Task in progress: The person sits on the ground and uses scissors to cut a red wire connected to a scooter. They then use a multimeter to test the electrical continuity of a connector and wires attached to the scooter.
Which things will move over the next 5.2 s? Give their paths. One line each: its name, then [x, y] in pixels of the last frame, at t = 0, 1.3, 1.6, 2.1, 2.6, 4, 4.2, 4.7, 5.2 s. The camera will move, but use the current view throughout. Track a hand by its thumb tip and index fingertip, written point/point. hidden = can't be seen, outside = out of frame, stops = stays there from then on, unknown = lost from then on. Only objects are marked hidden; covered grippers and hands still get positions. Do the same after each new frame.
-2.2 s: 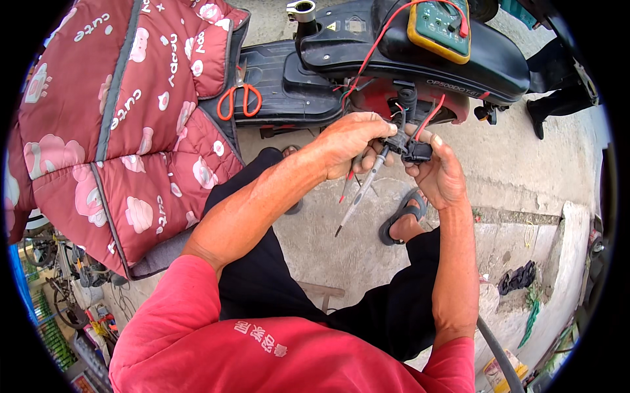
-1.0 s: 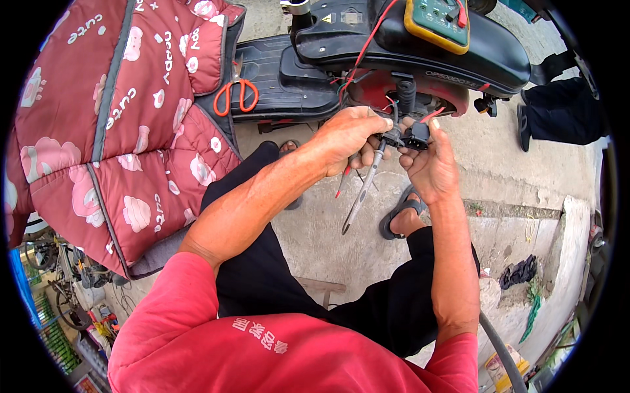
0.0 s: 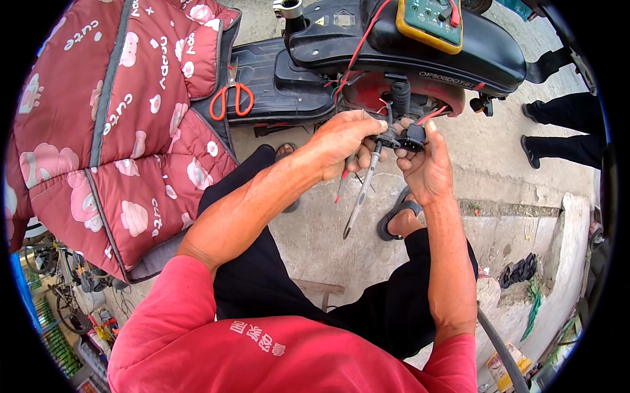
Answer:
grey multimeter probe with red tip and red lead: [345, 174] [335, 160] [332, 162] [350, 139] [356, 137] stops
grey multimeter probe with black lead: [365, 185] [378, 191] [377, 191] [378, 191] [380, 196] [382, 194] [385, 196] [384, 194] [374, 198]
black socket connector with long red and black wires: [412, 139] [421, 147] [420, 147] [421, 148] [421, 151] [420, 148] stops
dusty grey socket connector with short wires: [387, 138] [396, 145] [395, 145] [395, 146] [395, 150] [395, 147] [396, 148] [397, 148] [391, 148]
left hand: [382, 123]/[385, 133] [362, 86]/[374, 111] [363, 89]/[374, 117] [369, 106]/[381, 110] [378, 113]/[386, 115] stops
right hand: [432, 122]/[406, 122] [443, 124]/[404, 125] [443, 125]/[404, 126] [444, 125]/[405, 126] [444, 127]/[402, 130] [440, 127]/[407, 131] stops

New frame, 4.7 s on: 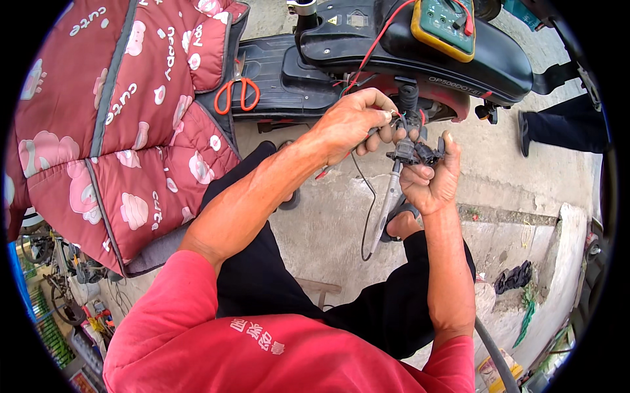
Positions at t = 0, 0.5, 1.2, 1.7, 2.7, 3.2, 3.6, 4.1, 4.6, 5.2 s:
grey multimeter probe with red tip and red lead: [366, 137] [364, 138] [350, 145] [359, 152] [384, 173] [407, 147] [415, 177] [415, 195] [409, 197] [407, 195]
grey multimeter probe with black lead: [389, 196] [379, 200] [383, 191] [387, 189] [366, 193] [367, 184] hidden hidden hidden [355, 207]
black socket connector with long red and black wires: [428, 153] [424, 152] [429, 149] [436, 153] [438, 140] [429, 141] [431, 141] [433, 139] [432, 139] [420, 141]
dusty grey socket connector with short wires: [404, 151] [398, 151] [405, 146] [410, 147] [414, 132] [413, 133] [412, 133] [410, 133] [409, 134] [399, 136]
left hand: [387, 117]/[392, 116] [386, 117]/[390, 116] [384, 111]/[384, 112] [394, 125]/[393, 128] [401, 114]/[401, 154] [408, 139]/[408, 134] [418, 163]/[418, 147] [426, 178]/[412, 168] [421, 171]/[407, 168] [419, 168]/[402, 165]
right hand: [449, 132]/[418, 133] [445, 131]/[413, 134] [452, 130]/[420, 130] [462, 136]/[425, 131] [462, 127]/[432, 122] [452, 127]/[425, 122] [452, 128]/[424, 122] [456, 128]/[431, 123] [453, 128]/[425, 122] [440, 128]/[414, 125]

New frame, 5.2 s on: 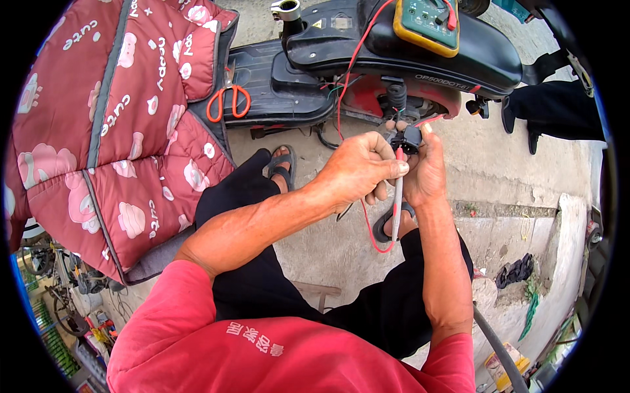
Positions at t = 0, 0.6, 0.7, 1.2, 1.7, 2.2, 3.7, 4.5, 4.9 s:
grey multimeter probe with red tip and red lead: [398, 194] [398, 194] [399, 194] [392, 192] [390, 191] [387, 185] [375, 188] [388, 169] [382, 157]
grey multimeter probe with black lead: [346, 208] hidden hidden hidden [342, 211] [349, 202] hidden [385, 203] [384, 202]
dusty grey socket connector with short wires: [388, 136] [386, 134] [387, 134] [387, 141] [385, 143] hidden hidden [404, 183] [405, 180]
left hand: [407, 166]/[391, 164] [408, 167]/[392, 165] [407, 166]/[391, 163] [402, 166]/[391, 142] [396, 162]/[390, 139] [395, 155]/[387, 140] [389, 172]/[388, 152] [383, 174]/[392, 149] [380, 162]/[386, 139]
right hand: [428, 125]/[402, 123] [431, 126]/[404, 125] [431, 126]/[403, 124] [433, 124]/[407, 123] [429, 123]/[400, 128] [433, 124]/[397, 126] [425, 143]/[403, 151] [429, 143]/[410, 156] [428, 145]/[415, 154]

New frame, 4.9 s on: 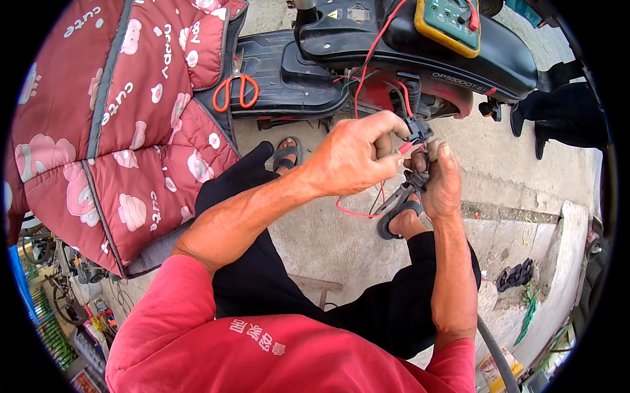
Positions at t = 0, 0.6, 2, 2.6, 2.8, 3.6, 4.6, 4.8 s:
grey multimeter probe with red tip and red lead: [396, 155] [392, 152] [362, 174] [380, 181] [384, 183] [388, 187] [390, 192] [391, 193]
grey multimeter probe with black lead: [394, 201] [400, 201] [405, 215] [401, 217] stops
left hand: [394, 161]/[400, 137] [389, 157]/[394, 138] [385, 155]/[392, 127] [399, 156]/[395, 134] [406, 155]/[393, 134] [410, 154]/[397, 147] [405, 162]/[399, 146] [405, 163]/[399, 148]
right hand: [442, 145]/[427, 154] [442, 139]/[427, 129] [424, 136]/[409, 145] [428, 128]/[410, 137] [429, 131]/[411, 140] [436, 133]/[409, 143] stops

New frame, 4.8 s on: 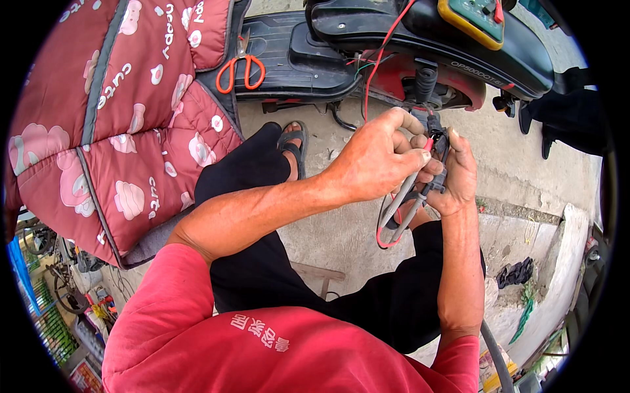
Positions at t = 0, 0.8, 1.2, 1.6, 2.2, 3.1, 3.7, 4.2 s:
grey multimeter probe with red tip and red lead: [407, 184] [405, 182] [407, 185] [405, 186] [407, 188] [426, 149] [421, 151] [426, 173]
grey multimeter probe with black lead: [411, 212] [411, 212] [412, 215] [411, 215] [408, 217] [435, 197] [430, 205] [404, 121]
black socket connector with long red and black wires: [437, 134] [436, 136] [441, 137] [439, 137] [436, 139] [454, 129] [457, 127] [457, 134]
dusty grey socket connector with short wires: [437, 182] [436, 182] [439, 184] [438, 185] [436, 187] [449, 163] [453, 161] [459, 181]
left hand: [423, 153]/[416, 137] [423, 153]/[413, 139] [426, 159]/[417, 139] [427, 161]/[418, 140] [421, 160]/[417, 145] [413, 206]/[427, 178] [416, 229]/[420, 207] [407, 121]/[414, 103]
right hand: [455, 129]/[426, 131] [452, 130]/[427, 134] [459, 131]/[427, 132] [457, 131]/[429, 131] [451, 135]/[426, 133] [469, 121]/[448, 115] [470, 119]/[454, 116] [475, 136]/[448, 129]

